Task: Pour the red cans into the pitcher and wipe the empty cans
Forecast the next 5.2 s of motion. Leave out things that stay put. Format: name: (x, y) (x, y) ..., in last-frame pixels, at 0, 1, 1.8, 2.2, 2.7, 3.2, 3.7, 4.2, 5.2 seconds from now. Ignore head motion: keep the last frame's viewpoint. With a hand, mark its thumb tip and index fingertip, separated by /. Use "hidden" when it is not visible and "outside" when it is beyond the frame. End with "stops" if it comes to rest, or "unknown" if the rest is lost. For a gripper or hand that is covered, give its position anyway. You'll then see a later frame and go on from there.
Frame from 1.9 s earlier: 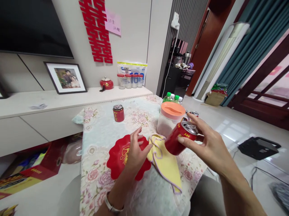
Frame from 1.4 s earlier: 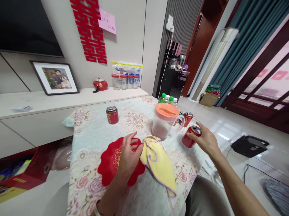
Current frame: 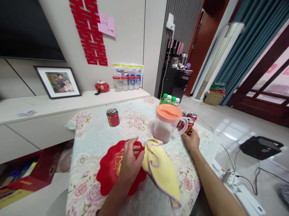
red drink can: (113, 118) (113, 118) (113, 118) (113, 118) (115, 138) (118, 151) (123, 151) (123, 153) (127, 152)
clear pitcher with orange lid: (167, 123) (167, 123) (167, 123) (167, 123) (167, 123) (167, 123) (167, 123) (164, 122) (166, 138)
yellow cloth with purple trim: (162, 168) (162, 168) (162, 168) (162, 168) (162, 168) (161, 169) (171, 175) stops
left hand: (142, 149)/(138, 139) (119, 135)/(124, 146) (115, 113)/(108, 107) (119, 117)/(110, 108) (123, 138)/(113, 129) (124, 150)/(116, 138) (128, 154)/(119, 136) (126, 158)/(120, 141) (131, 159)/(123, 143)
right hand: (183, 130)/(186, 128) (187, 132)/(186, 139) (184, 134)/(183, 139) (182, 135)/(182, 139) (187, 134)/(186, 141) (167, 166)/(160, 152) (187, 131)/(188, 127) (177, 115)/(182, 125) (175, 122)/(182, 124)

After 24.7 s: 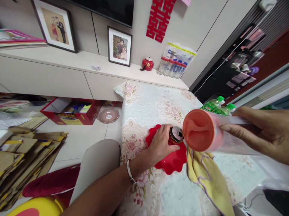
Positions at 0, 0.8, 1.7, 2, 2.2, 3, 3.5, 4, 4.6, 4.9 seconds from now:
clear pitcher with orange lid: (221, 133) (221, 132) (229, 134) (231, 134) (241, 129) (216, 117) (195, 112) (188, 112) stops
yellow cloth with purple trim: (209, 179) (209, 179) (209, 179) (209, 179) (209, 179) (209, 179) (209, 179) (209, 179) (205, 173) (217, 166)

